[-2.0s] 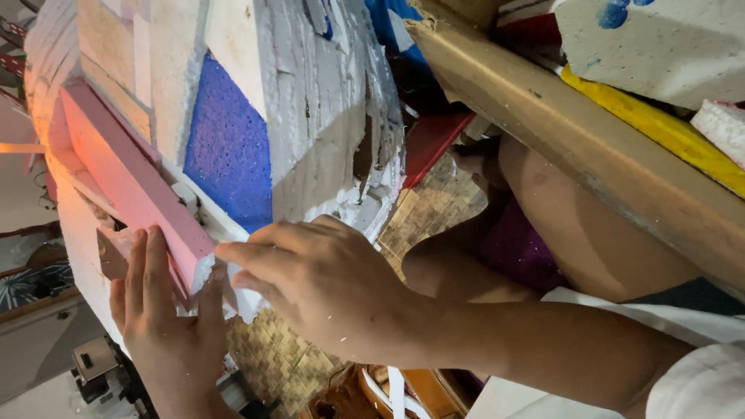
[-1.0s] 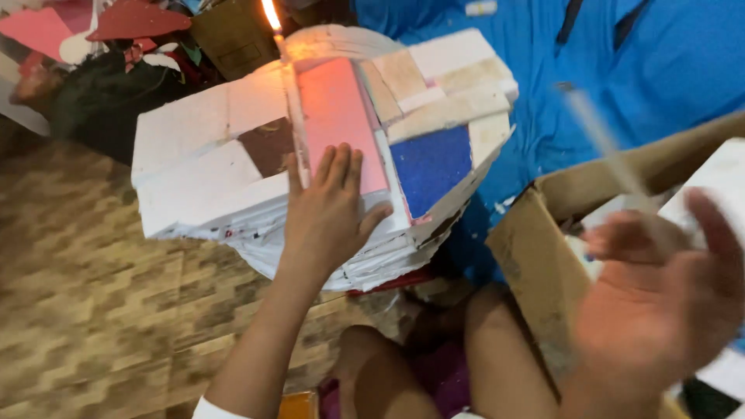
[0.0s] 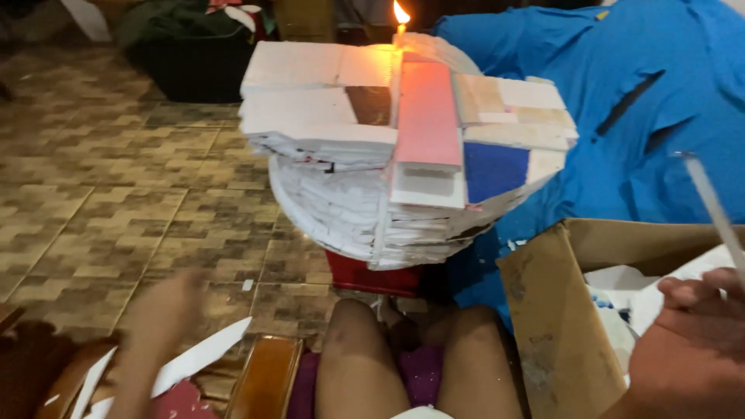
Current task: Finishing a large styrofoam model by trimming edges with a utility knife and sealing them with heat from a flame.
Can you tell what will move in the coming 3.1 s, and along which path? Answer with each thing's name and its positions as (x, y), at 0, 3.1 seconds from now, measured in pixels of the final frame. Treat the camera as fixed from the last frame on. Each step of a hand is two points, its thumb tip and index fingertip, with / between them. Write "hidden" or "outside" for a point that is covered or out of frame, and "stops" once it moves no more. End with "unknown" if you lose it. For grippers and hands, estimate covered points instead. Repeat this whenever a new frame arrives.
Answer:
left hand: (204, 292)/(205, 281) (295, 311)/(299, 294)
right hand: outside/(740, 277) (540, 272)/(535, 258)

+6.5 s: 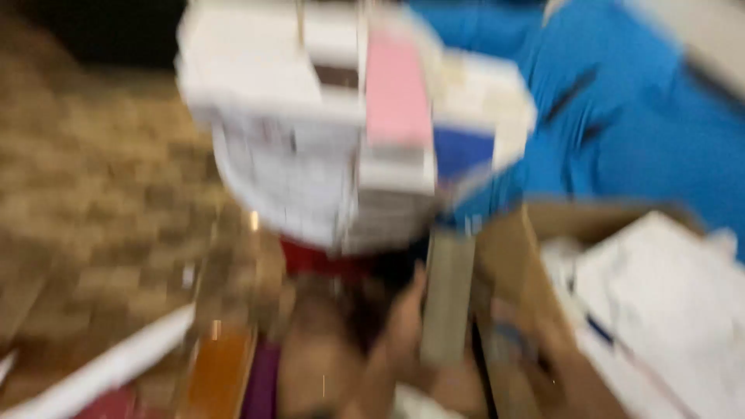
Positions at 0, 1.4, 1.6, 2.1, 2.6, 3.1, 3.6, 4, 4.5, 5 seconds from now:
gray sharpening stone: (447, 297) (472, 369) (479, 375) (472, 368) (474, 376) (490, 397) (494, 383) (485, 383) (493, 394) (486, 392)
blue utility knife: (512, 342) (509, 366) (516, 382) (524, 377) (526, 380) (533, 388) (533, 374) (536, 395) (535, 388) (522, 377)
left hand: (416, 274)/(454, 284) (435, 323)/(482, 337) (447, 328)/(484, 337) (438, 329)/(481, 342) (445, 333)/(484, 347) (456, 352)/(489, 361) (464, 350)/(485, 363) (451, 354)/(487, 354) (457, 354)/(486, 365) (452, 359)/(484, 350)
right hand: (524, 354)/(500, 313) (526, 396)/(498, 346) (535, 410)/(509, 362) (538, 414)/(503, 360) outside/(502, 365) outside/(514, 377) outside/(513, 369) outside/(512, 375) outside/(512, 377) outside/(501, 371)

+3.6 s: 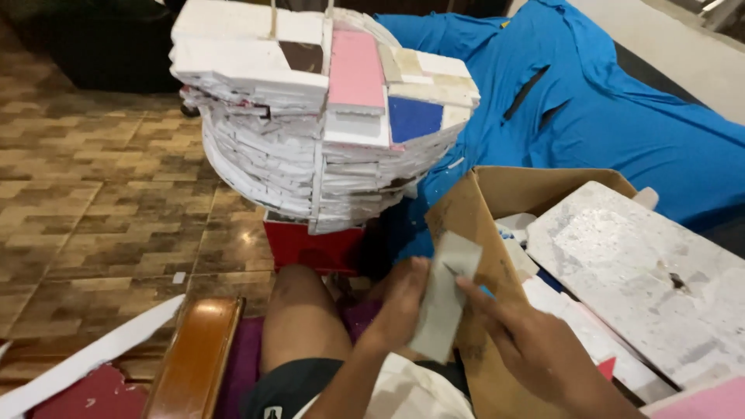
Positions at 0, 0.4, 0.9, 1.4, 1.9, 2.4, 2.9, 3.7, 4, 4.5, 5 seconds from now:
gray sharpening stone: (446, 296) (435, 292) (443, 300) (440, 304) (433, 305) (431, 304) (431, 298) (426, 297) (423, 297) (430, 306) (444, 307)
blue utility knife: (483, 292) (487, 310) (487, 306) (476, 299) (486, 322) (472, 304) (462, 303) (467, 328) (473, 323) (469, 307) (491, 317)
left hand: (417, 267)/(441, 285) (403, 265)/(440, 274) (409, 266)/(440, 283) (407, 273)/(440, 276) (402, 273)/(435, 286) (395, 272)/(433, 283) (395, 270)/(438, 280) (379, 266)/(434, 270) (380, 265)/(429, 273) (392, 273)/(433, 285) (411, 279)/(440, 280)
right hand: (501, 337)/(465, 288) (498, 341)/(465, 294) (499, 345)/(467, 298) (500, 342)/(457, 294) (498, 354)/(468, 314) (486, 341)/(452, 295) (476, 337)/(445, 291) (471, 345)/(446, 305) (473, 349)/(449, 305) (475, 338)/(447, 295) (492, 349)/(470, 302)

